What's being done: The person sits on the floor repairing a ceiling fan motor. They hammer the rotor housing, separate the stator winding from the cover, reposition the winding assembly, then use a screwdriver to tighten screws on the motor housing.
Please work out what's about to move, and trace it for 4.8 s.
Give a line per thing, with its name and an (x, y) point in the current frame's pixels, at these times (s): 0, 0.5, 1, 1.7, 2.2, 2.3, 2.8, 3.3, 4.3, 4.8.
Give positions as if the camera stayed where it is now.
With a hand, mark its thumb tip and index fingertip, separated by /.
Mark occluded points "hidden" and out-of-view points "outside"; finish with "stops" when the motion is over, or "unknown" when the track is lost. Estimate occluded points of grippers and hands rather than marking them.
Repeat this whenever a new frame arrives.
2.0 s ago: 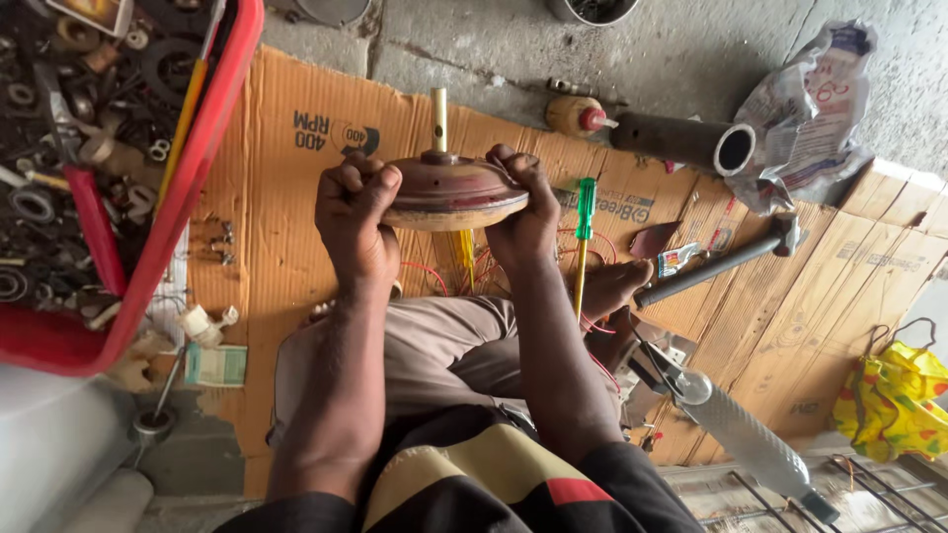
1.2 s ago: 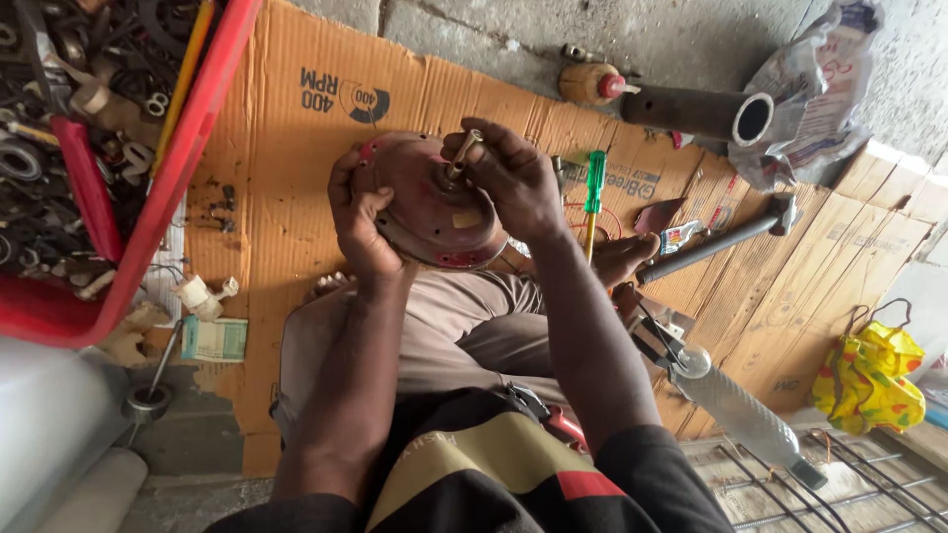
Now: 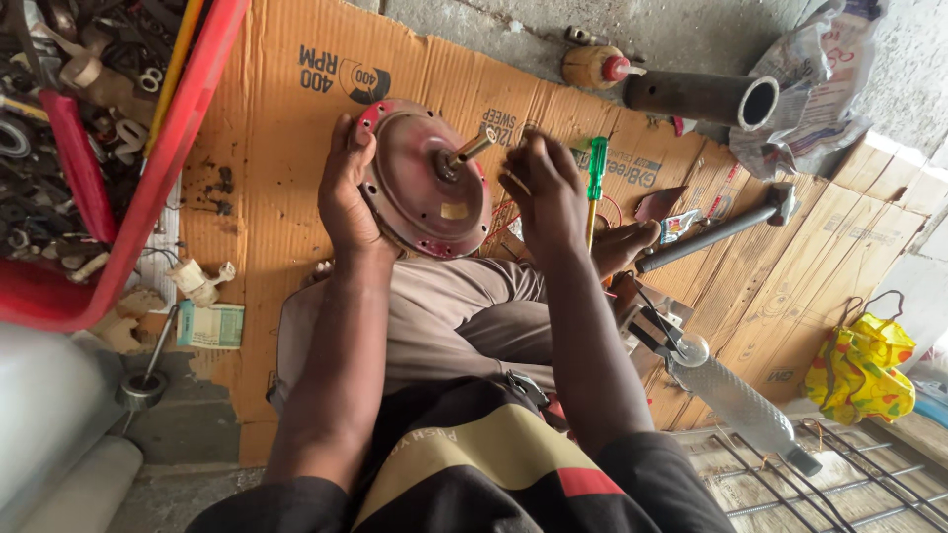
ceiling fan motor with stator winding and shaft: (427, 181) (504, 153) (514, 119) (439, 134) (475, 128) (524, 146) (642, 173) (620, 150) (599, 175) (573, 175)
round maroon motor cover with screw holes: (422, 181) (500, 152) (506, 114) (446, 125) (480, 127) (529, 148) (625, 179) (603, 155) (588, 185) (555, 183)
steel hammer with dark handle: (723, 230) (723, 230) (779, 208) (741, 219) (898, 329) (869, 307) (903, 226) (629, 197) (664, 199) (789, 133)
left hand: (350, 115)/(346, 88) (453, 105)/(432, 65) (459, 54)/(463, 39) (452, 156)/(401, 58) (527, 84)/(471, 33) (573, 130)/(533, 48) (684, 171)/(661, 59) (641, 152)/(623, 42) (631, 190)/(595, 96) (596, 177)/(565, 77)
right hand: (537, 122)/(520, 111) (578, 184)/(556, 180) (854, 212)/(839, 210) (840, 202)/(832, 215) outside outside outside (805, 329)/(773, 318) outside/(870, 325) outside

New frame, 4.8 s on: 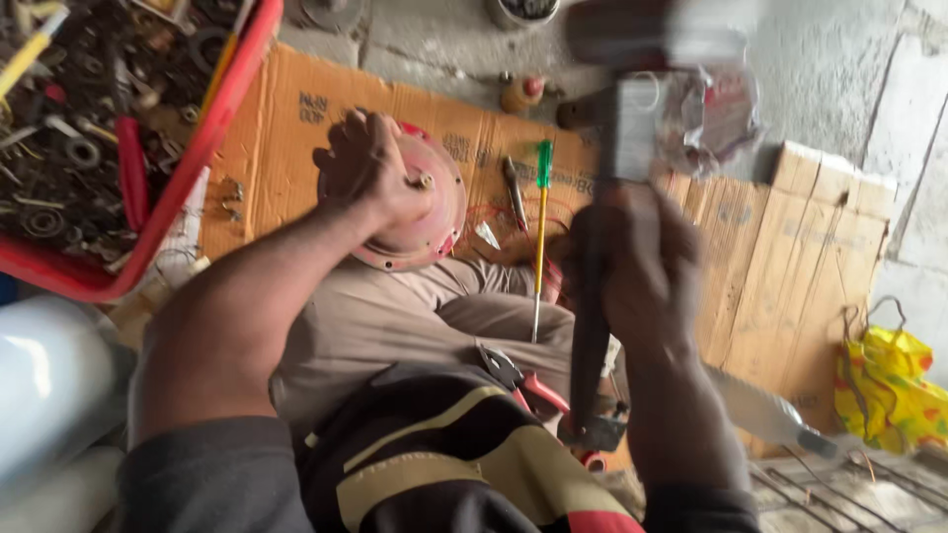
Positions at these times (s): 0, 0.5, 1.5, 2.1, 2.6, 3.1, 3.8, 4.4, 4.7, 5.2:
ceiling fan motor with stator winding and shaft: (409, 192) (406, 188) (398, 208) (357, 239) (370, 247) (396, 212) (390, 217) (394, 219) (389, 219) (379, 241)
round maroon motor cover with screw holes: (397, 198) (398, 193) (387, 217) (340, 234) (370, 254) (389, 220) (383, 224) (385, 224) (381, 225) (379, 247)
steel hammer with dark handle: (625, 178) (686, 166) (592, 214) (546, 317) (518, 308) (621, 214) (485, 283) (515, 218) (486, 268) (507, 278)
left hand: (427, 194)/(387, 131) (419, 179)/(379, 126) (408, 205)/(366, 151) (344, 197)/(360, 204) (390, 226)/(354, 200) (415, 204)/(385, 173) (412, 203)/(370, 148) (403, 211)/(371, 163) (403, 212)/(359, 163) (391, 223)/(364, 213)
right hand: (622, 215)/(596, 228) (646, 197)/(590, 205) (536, 229)/(507, 262) (545, 296)/(531, 303) (521, 299)/(506, 299) (564, 251)/(542, 253) (463, 279)/(462, 230) (507, 266)/(537, 206) (471, 261)/(479, 210) (493, 277)/(512, 227)

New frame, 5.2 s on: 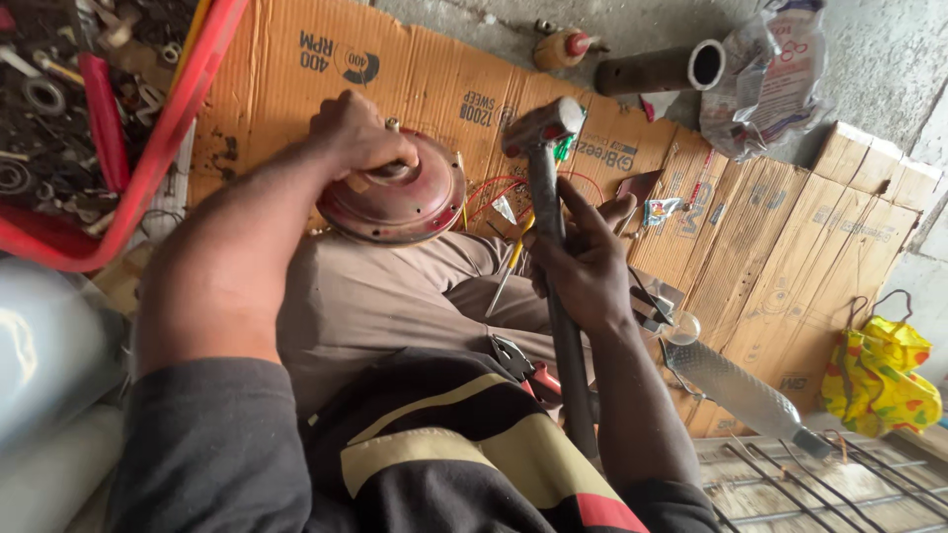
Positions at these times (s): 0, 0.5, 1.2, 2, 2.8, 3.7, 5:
ceiling fan motor with stator winding and shaft: (393, 181) (397, 178) (388, 85) outside (476, 5) (454, 12) outside
round maroon motor cover with screw holes: (393, 188) (396, 169) (381, 14) hidden hidden hidden hidden
steel hammer with dark handle: (552, 244) (548, 224) (511, 145) stops
left hand: (409, 160)/(376, 145) (416, 139)/(387, 125) (347, 86)/(333, 67) outside outside outside outside
right hand: (536, 242)/(563, 180) (538, 221)/(546, 176) (421, 81)/(443, 50) (529, 20)/outside (532, 15)/outside (519, 16)/outside (524, 18)/outside

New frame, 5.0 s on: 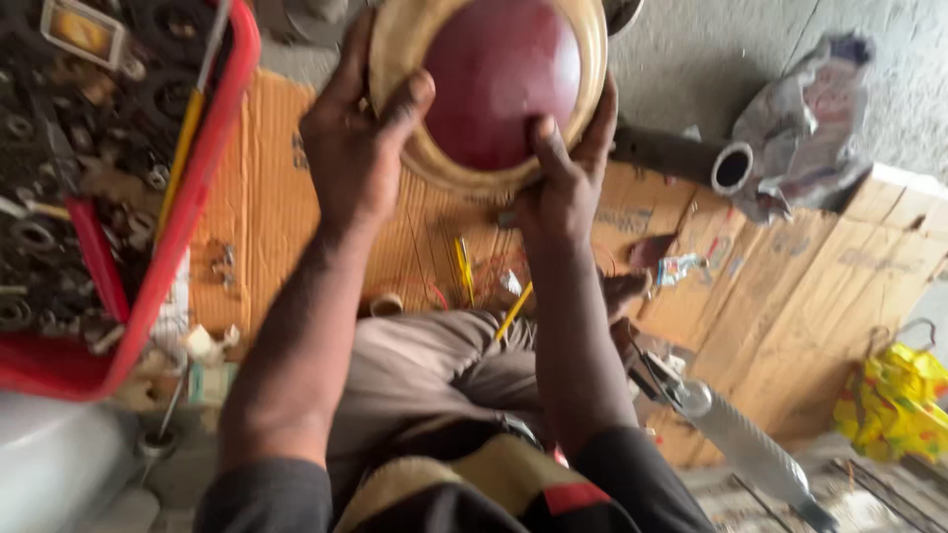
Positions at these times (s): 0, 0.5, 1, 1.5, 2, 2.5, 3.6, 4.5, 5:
ceiling fan motor with stator winding and shaft: (489, 81) (451, 93) (505, 248) (426, 320) (421, 321) (424, 323) (429, 372) (394, 301) (416, 236)
yellowish metal rotor ring: hidden hidden (445, 118) hidden hidden hidden hidden (448, 89) (473, 107)
left hand: (421, 85)/(382, 24) (400, 104)/(386, 71) (422, 222)/(412, 118) (358, 312)/(381, 318) (344, 292)/(387, 300) (347, 282)/(386, 270) (362, 382)/(380, 348) (336, 307)/(361, 300) (376, 268)/(388, 259)
right hand: (535, 118)/(580, 72) (499, 130)/(519, 92) (674, 192)/(604, 124) (512, 317)/(529, 263) (452, 294)/(458, 265) (461, 343)/(471, 282) (511, 364)/(504, 341) (409, 153)/(423, 129) (440, 117)/(446, 118)

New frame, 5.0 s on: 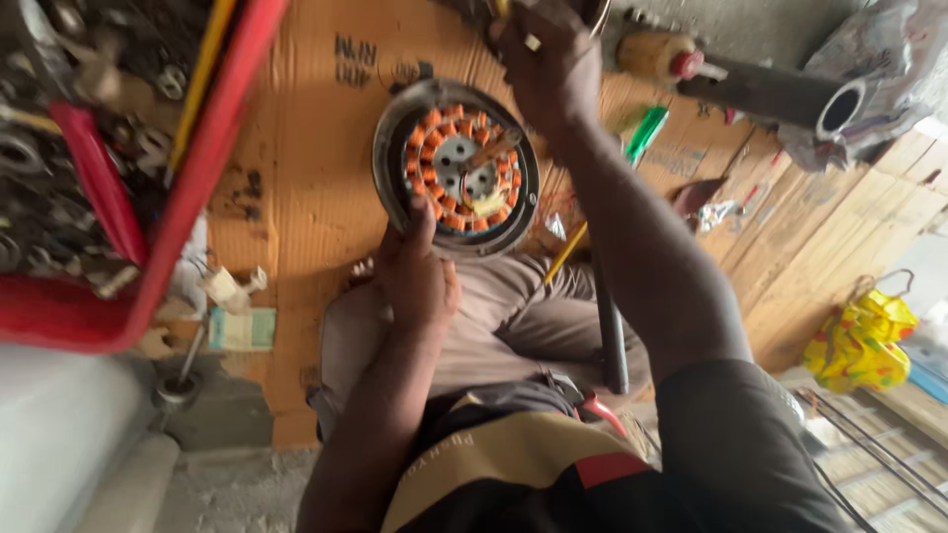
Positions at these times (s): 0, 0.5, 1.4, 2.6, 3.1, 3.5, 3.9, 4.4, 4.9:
ceiling fan motor with stator winding and shaft: (456, 167) (461, 157) (451, 140) (443, 139) (442, 139) (435, 147) stops
yellowish metal rotor ring: (548, 12) (536, 60) (513, 150) (459, 149) (451, 149) (439, 151) (438, 156) stops
left hand: (414, 203)/(422, 193) (438, 194)/(433, 175) (424, 174)/(419, 157) (384, 162)/(402, 148) (363, 149)/(398, 134) (360, 149)/(373, 138) (366, 141)/(376, 148) (383, 162)/(368, 158) (368, 166)/(362, 173)
right hand: (496, 25)/(500, 26) (671, 26)/(677, 44) (530, 203)/(539, 174) (463, 216)/(471, 192) (441, 220)/(444, 196) (491, 189)/(511, 166) (493, 187)/(498, 166) (490, 157)/(496, 143) (494, 161)/(500, 145)

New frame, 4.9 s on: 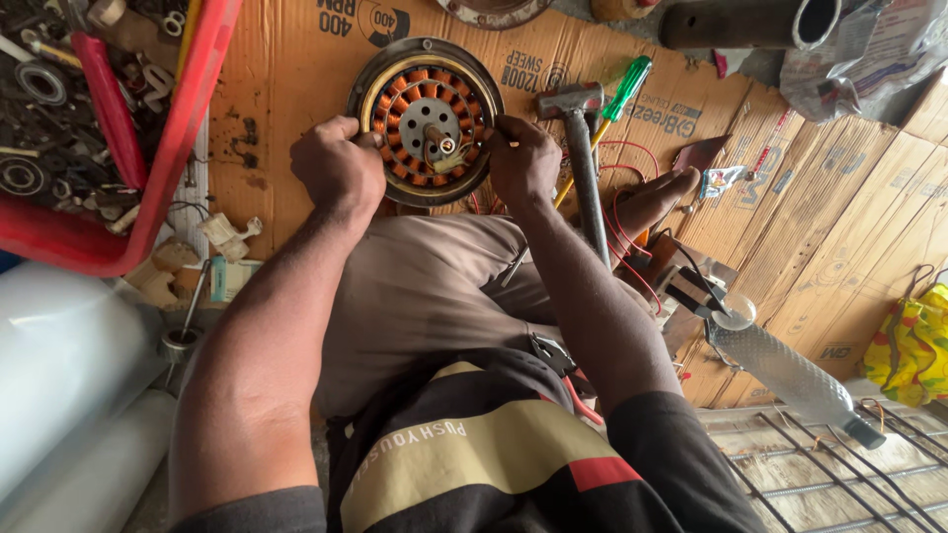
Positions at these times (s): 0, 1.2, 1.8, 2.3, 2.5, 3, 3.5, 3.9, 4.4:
steel hammer with dark handle: (584, 170) (584, 170) (579, 188) (500, 27) (502, 74) (565, 118) (571, 67) outside (524, 96)
left hand: (367, 138)/(361, 144) (362, 94)/(348, 90) (478, 175)/(387, 70) (483, 180)/(391, 75) (481, 182)/(397, 80) (429, 166)/(435, 45) (477, 179)/(397, 62) (479, 183)/(405, 73) (478, 189)/(401, 78)
right hand: (488, 130)/(495, 116) (512, 123)/(518, 118) (558, 158)/(562, 134) (490, 74)/(485, 46) (482, 88)/(475, 67) (535, 94)/(527, 67) (557, 101)/(563, 55) (551, 51)/(543, 15) (509, 97)/(505, 72)

